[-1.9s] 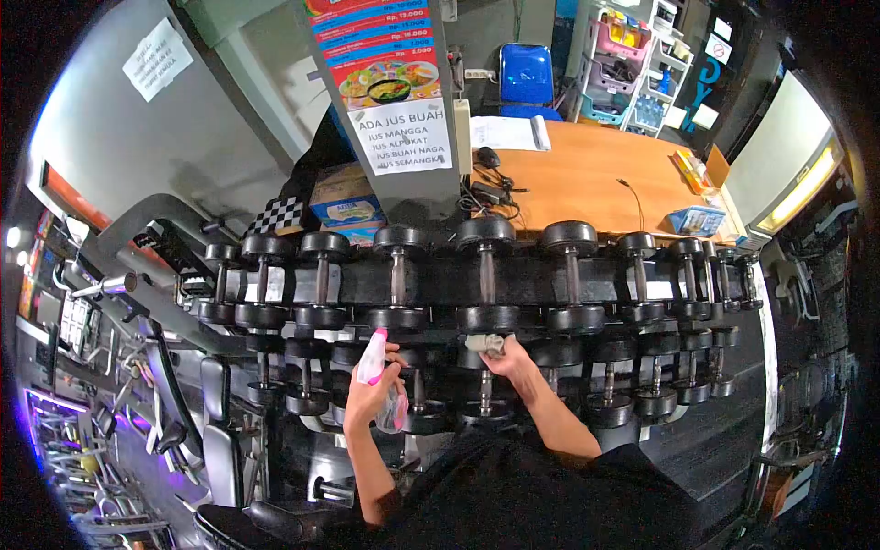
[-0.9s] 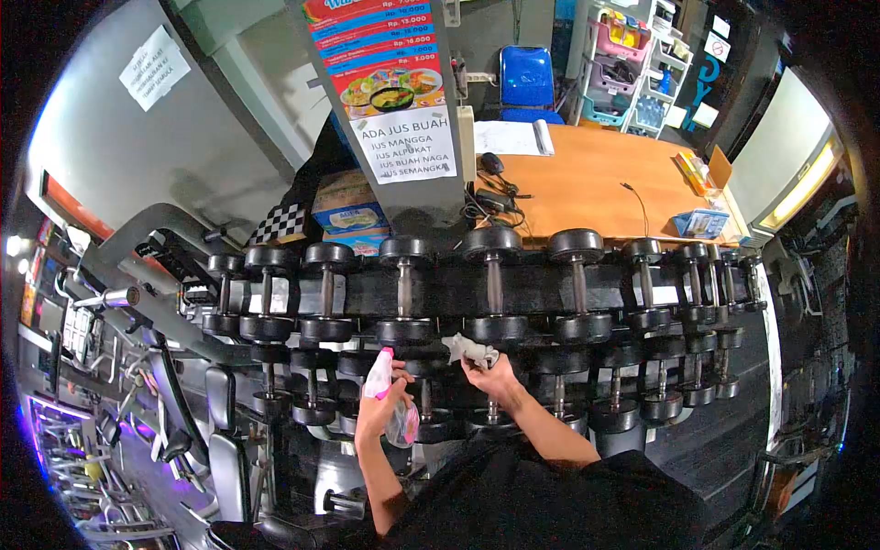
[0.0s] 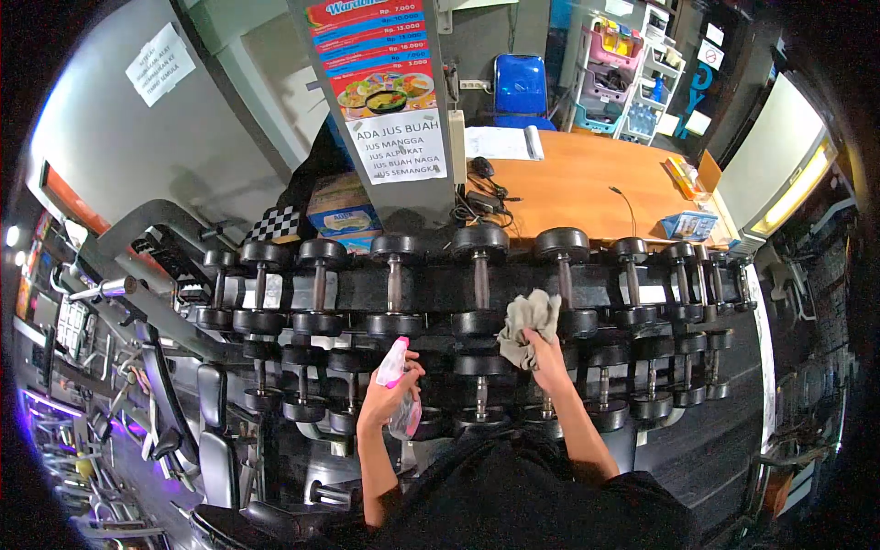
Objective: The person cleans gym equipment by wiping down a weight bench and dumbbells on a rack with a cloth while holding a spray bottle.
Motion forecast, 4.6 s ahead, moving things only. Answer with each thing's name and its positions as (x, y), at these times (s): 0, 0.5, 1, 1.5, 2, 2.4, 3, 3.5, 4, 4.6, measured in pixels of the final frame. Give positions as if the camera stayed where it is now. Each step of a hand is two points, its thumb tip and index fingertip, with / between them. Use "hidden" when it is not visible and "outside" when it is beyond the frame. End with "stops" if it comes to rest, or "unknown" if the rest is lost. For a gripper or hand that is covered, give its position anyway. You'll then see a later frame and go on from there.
clear spray bottle with pink and white nozzle: (400, 392) (397, 391) (399, 390) (404, 392) (410, 391) (405, 390) (424, 387) (450, 416) (466, 409) (459, 444)
gray cleaning cloth: (528, 324) (487, 311) (471, 320) (476, 320) (479, 321) (477, 321) (512, 349) (523, 395) (528, 390) (471, 365)
left hand: (415, 367)/(414, 353) (416, 368)/(414, 353) (417, 368)/(415, 355) (424, 373)/(421, 355) (432, 370)/(429, 356) (425, 368)/(422, 354) (450, 371)/(445, 359) (471, 401)/(464, 400) (480, 394)/(475, 394) (475, 436)/(469, 431)
right hand: (534, 323)/(531, 310) (511, 313)/(493, 295) (474, 341)/(472, 308) (471, 340)/(471, 314) (475, 337)/(467, 319) (467, 335)/(453, 310) (518, 346)/(518, 329) (540, 378)/(523, 376) (540, 372)/(525, 373) (457, 370)/(453, 360)

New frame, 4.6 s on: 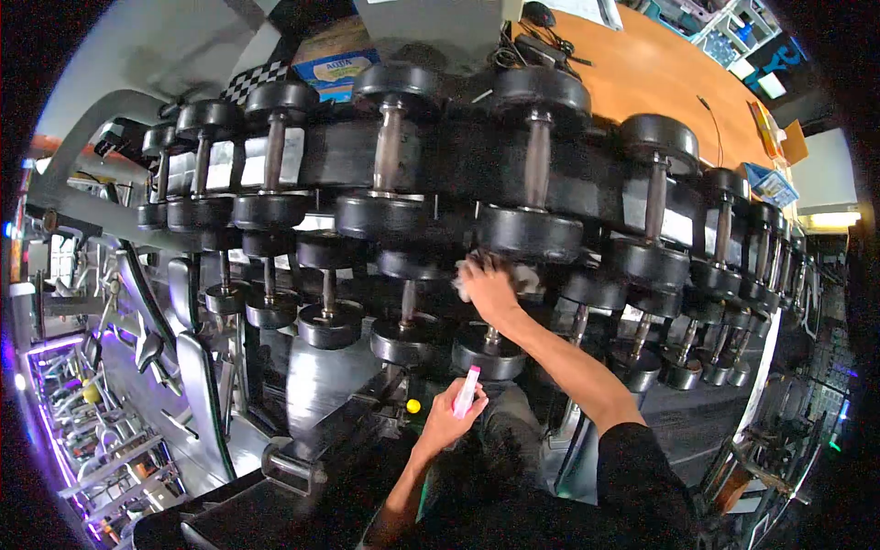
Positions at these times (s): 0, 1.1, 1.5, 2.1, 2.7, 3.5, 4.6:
clear spray bottle with pink and white nozzle: (462, 404) (483, 420) (489, 424) (486, 424) (489, 424) (495, 379) (492, 366)
gray cleaning cloth: (492, 276) (492, 266) (476, 268) (550, 258) hidden hidden (495, 272)
left hand: (486, 397)/(478, 388) (504, 418)/(499, 404) (506, 423)/(501, 411) (506, 421)/(502, 408) (508, 422)/(501, 406) (515, 371)/(510, 356) (502, 344)/(502, 344)
right hand: (470, 281)/(466, 266) (481, 278)/(482, 255) (466, 290)/(466, 279) (545, 257)/(549, 241) (534, 241)/(535, 229) (545, 221)/(551, 215) (515, 257)/(516, 242)

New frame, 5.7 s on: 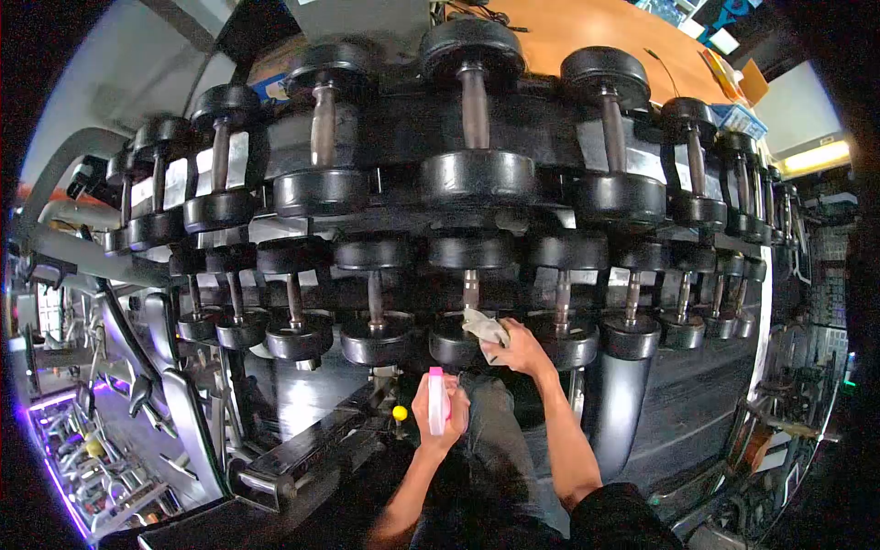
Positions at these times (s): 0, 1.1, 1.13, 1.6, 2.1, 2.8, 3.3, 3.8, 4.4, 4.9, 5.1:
clear spray bottle with pink and white nozzle: (439, 408) (430, 435) (430, 435) (419, 428) (414, 424) (441, 414) (455, 401) (453, 396) (441, 408) (435, 406) (432, 404)
gray cleaning cloth: (485, 331) (497, 274) (498, 274) (493, 291) (431, 273) (539, 321) (555, 357) (542, 345) (456, 324) (417, 310) (419, 317)
left hand: (458, 383)/(453, 380) (451, 419)/(447, 417) (451, 418)/(447, 417) (440, 411)/(435, 410) (431, 408)/(428, 405) (463, 408)/(457, 394) (475, 390)/(468, 375) (473, 384)/(466, 374) (463, 400)/(456, 386) (456, 398)/(450, 383) (453, 397)/(446, 382)
right hand: (488, 340)/(498, 314) (515, 260)/(507, 249) (514, 258)/(506, 246) (504, 288)/(501, 274) (454, 253)/(442, 247) (572, 322)/(550, 308) (584, 362)/(563, 334) (565, 332)/(540, 315) (472, 327)/(470, 316) (423, 319)/(430, 313) (433, 325)/(441, 321)

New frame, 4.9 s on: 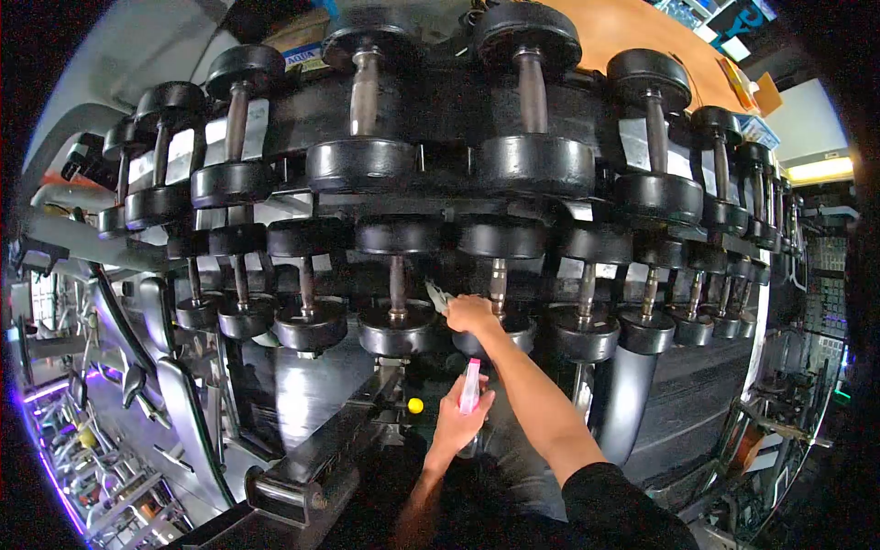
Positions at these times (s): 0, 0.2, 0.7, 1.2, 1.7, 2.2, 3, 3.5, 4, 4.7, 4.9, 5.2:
clear spray bottle with pink and white nozzle: (469, 400) (466, 398) (467, 396) (461, 393) (465, 419) (472, 430) (470, 429) (476, 425) (478, 428) (457, 424) (462, 427) (466, 427)
gray cleaning cloth: (440, 298) (444, 306) (513, 297) (430, 295) (464, 306) (524, 307) (557, 347) (579, 395) (569, 369) (463, 326) (476, 337) (541, 333)
left hand: (491, 392)/(484, 376) (488, 391)/(481, 375) (493, 384)/(486, 371) (483, 379)/(476, 368) (488, 407)/(480, 400) (493, 418)/(486, 415) (492, 416)/(487, 410) (496, 416)/(489, 408) (501, 420)/(496, 412) (477, 409)/(469, 401) (481, 412)/(476, 404) (487, 414)/(482, 406)
right hand: (447, 308)/(452, 302) (460, 315)/(467, 311) (513, 307)/(512, 301) (454, 302)/(446, 295) (479, 320)/(481, 312) (534, 305)/(528, 303) (581, 337)/(568, 322) (595, 392)/(588, 374) (573, 370)/(589, 359) (449, 348)/(450, 335) (474, 363)/(464, 353) (537, 341)/(542, 330)

